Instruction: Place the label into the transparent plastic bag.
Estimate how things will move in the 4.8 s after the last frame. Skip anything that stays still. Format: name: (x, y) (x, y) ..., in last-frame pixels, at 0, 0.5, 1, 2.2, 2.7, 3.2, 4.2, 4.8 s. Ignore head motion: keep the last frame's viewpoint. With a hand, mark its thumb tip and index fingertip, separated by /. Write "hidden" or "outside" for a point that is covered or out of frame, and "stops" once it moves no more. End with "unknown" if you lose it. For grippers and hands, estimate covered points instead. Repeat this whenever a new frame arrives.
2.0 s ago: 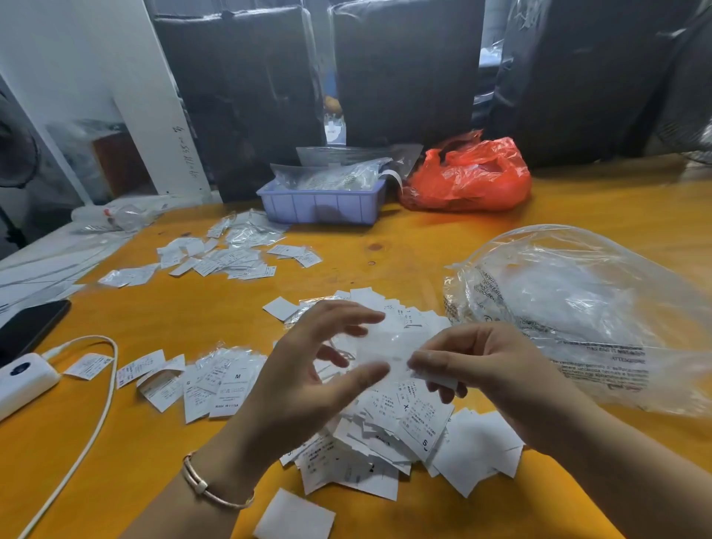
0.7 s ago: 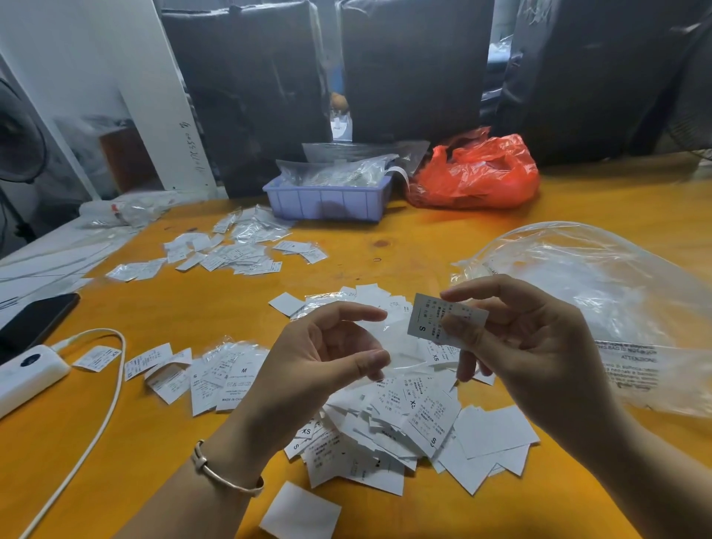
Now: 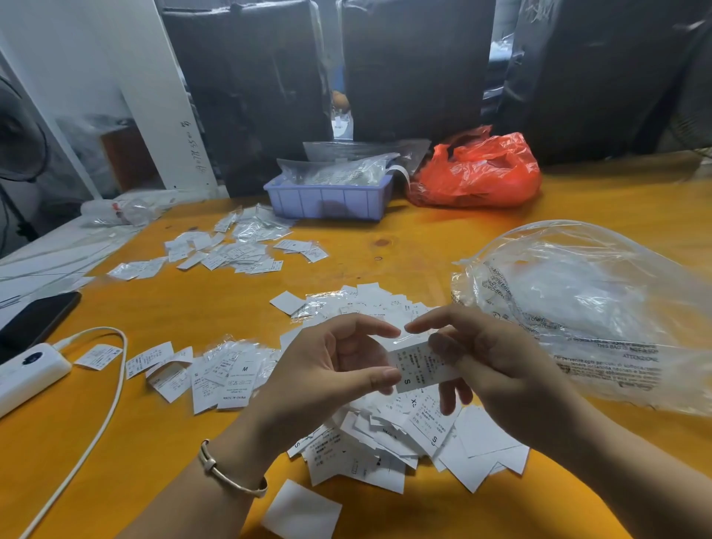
white printed size label: (424, 365) (429, 358) (456, 314) (432, 350) (422, 377) (404, 359) (409, 378) (411, 376)
small transparent plastic bag: (400, 353) (398, 348) (392, 339) (393, 353) (412, 371) (404, 359) (409, 376) (410, 374)
left hand: (399, 376)/(397, 334) (399, 367)/(398, 330) (387, 350)/(385, 313) (392, 366)/(395, 327) (404, 382)/(405, 340) (399, 366)/(399, 325) (396, 360)/(395, 341) (395, 356)/(392, 354)
right hand: (431, 335)/(408, 332) (438, 328)/(421, 323) (468, 303)/(458, 289) (440, 335)/(437, 328) (423, 357)/(416, 347) (432, 344)/(425, 326) (420, 361)/(415, 333) (409, 367)/(415, 373)

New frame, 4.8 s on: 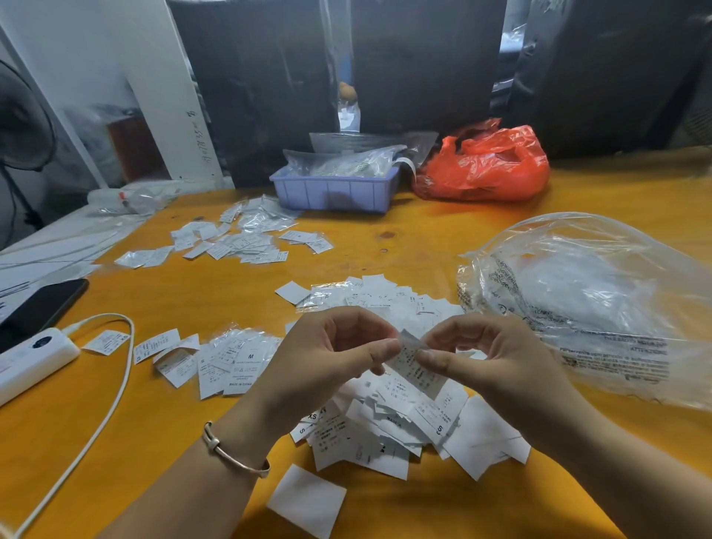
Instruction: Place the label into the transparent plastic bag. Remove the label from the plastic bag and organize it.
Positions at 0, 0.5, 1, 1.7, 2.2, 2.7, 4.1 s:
white printed size label: (416, 365) (360, 334) hidden hidden hidden hidden hidden
small transparent plastic bag: (416, 362) (360, 334) hidden hidden hidden hidden hidden
left hand: (401, 344)/(398, 343) (343, 321)/(337, 325) (233, 335)/(227, 333) (338, 319)/(338, 322) (364, 350)/(371, 347) (363, 348)/(372, 349) (404, 369)/(397, 359)
right hand: (415, 356)/(420, 361) (420, 354)/(420, 342) (422, 359)/(419, 348) (438, 346)/(440, 352) (529, 301)/(553, 283) (552, 291)/(554, 297) (410, 363)/(410, 342)

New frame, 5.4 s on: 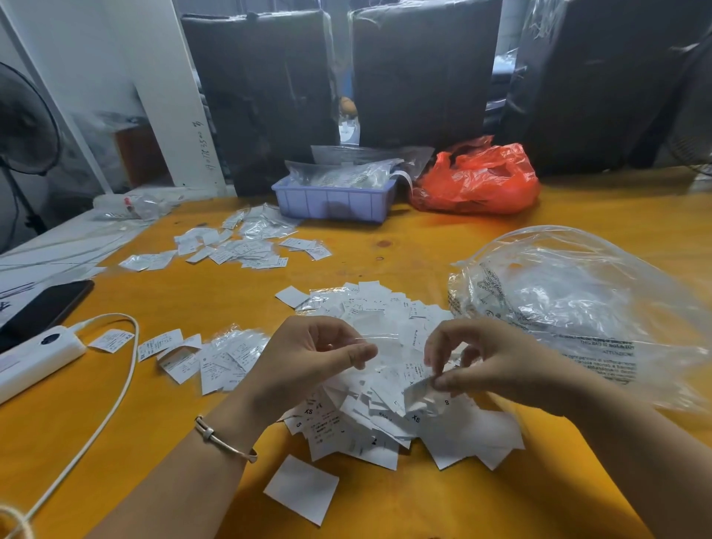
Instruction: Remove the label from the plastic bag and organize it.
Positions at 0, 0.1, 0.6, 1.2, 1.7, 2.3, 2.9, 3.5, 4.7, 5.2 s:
white printed size label: (424, 389) (431, 370) (434, 335) (429, 328) (419, 350) (414, 359) (401, 345) (379, 324) (381, 353) (368, 348)
small transparent plastic bag: (376, 356) (375, 356) (374, 341) (374, 344) (375, 346) (389, 361) (394, 348) (374, 326) (379, 355) (367, 351)
left hand: (377, 345)/(371, 355) (377, 345)/(371, 355) (377, 348)/(372, 349) (375, 348)/(371, 347) (372, 349)/(370, 350) (393, 357)/(386, 364) (376, 343)/(374, 352) (354, 320)/(352, 331) (389, 344)/(387, 353) (379, 335)/(381, 342)
right hand: (429, 384)/(435, 376) (432, 369)/(437, 361) (440, 332)/(435, 320) (433, 325)/(435, 315) (420, 342)/(417, 335) (412, 351)/(412, 342) (420, 340)/(434, 335) (440, 364)/(447, 346) (411, 343)/(399, 334) (397, 358)/(390, 325)

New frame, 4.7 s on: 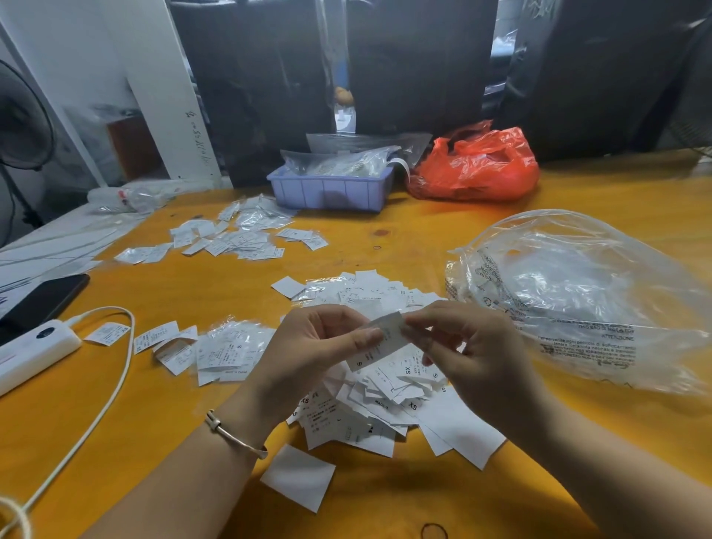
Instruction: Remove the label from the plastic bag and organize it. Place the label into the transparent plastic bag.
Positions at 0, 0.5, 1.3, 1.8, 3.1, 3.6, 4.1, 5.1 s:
white printed size label: (376, 341) (362, 336) (390, 363) (389, 363) hidden hidden hidden hidden
small transparent plastic bag: (374, 342) (361, 338) (390, 361) (389, 361) hidden hidden hidden hidden
white printed size label: hidden hidden hidden hidden hidden hidden (394, 358) (395, 322)
left hand: (383, 332)/(381, 341) (373, 322)/(376, 330) (375, 329)/(377, 333) (388, 335)/(379, 338) (231, 290)/(227, 290) (410, 376)/(398, 337) (399, 362)/(384, 346) (370, 334)/(382, 319)
right hand: (406, 331)/(394, 322) (392, 345)/(385, 312) (399, 336)/(400, 335) (387, 350)/(390, 345) (456, 312)/(451, 306) (527, 293)/(548, 280) (537, 275)/(538, 287) (435, 283)/(398, 326)

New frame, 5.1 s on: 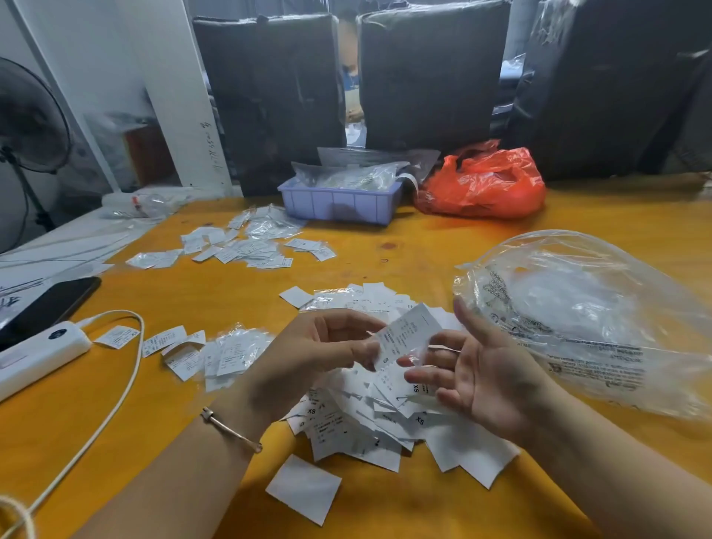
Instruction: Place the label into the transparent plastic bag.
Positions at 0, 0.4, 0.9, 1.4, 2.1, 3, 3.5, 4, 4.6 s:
white printed size label: (405, 336) (398, 341) (399, 382) (384, 370) (361, 315) (365, 316) (371, 327) stops
left hand: (379, 347)/(391, 332) (371, 345)/(373, 348) (377, 368)/(381, 374) (365, 358)/(371, 359) (339, 316)/(344, 320) (338, 318)/(347, 317) (348, 326)/(353, 325) stops
right hand: (445, 298)/(406, 339) (417, 358)/(408, 355) (422, 338)/(408, 307) (422, 341)/(400, 317) (439, 373)/(423, 344) (545, 300)/(545, 285) (550, 292)/(549, 307) (557, 267)/(563, 272) (583, 307)/(565, 277)

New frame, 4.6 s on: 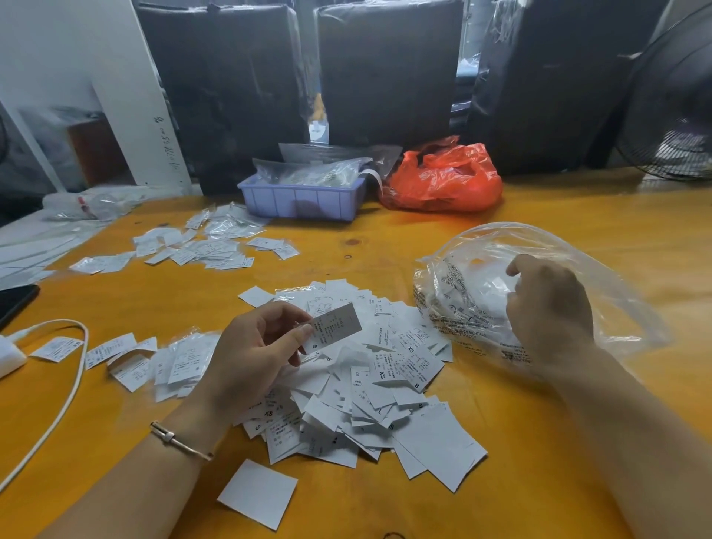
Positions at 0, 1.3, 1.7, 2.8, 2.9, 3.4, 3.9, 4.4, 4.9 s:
white printed size label: (330, 328) (306, 297) (358, 338) (393, 326) (373, 344) (378, 348) (412, 293) (389, 297) (387, 296)
small transparent plastic bag: hidden (390, 291) (360, 343) (346, 342) (340, 345) (342, 340) (342, 335) (346, 338) (349, 345)
left hand: (308, 326)/(312, 327) (302, 318)/(309, 309) (340, 352)/(336, 354) (347, 358)/(344, 314) (354, 371)/(355, 326) (351, 348)/(357, 340) (347, 342)/(346, 349) (356, 348)/(357, 357) (358, 359)/(361, 363)
right hand: (531, 294)/(515, 267) (408, 308)/(400, 276) (368, 357)/(357, 314) (387, 320)/(367, 321) (358, 351)/(348, 345) (356, 341)/(354, 342) (402, 305)/(410, 255) (389, 311)/(394, 256) (386, 312)/(396, 252)

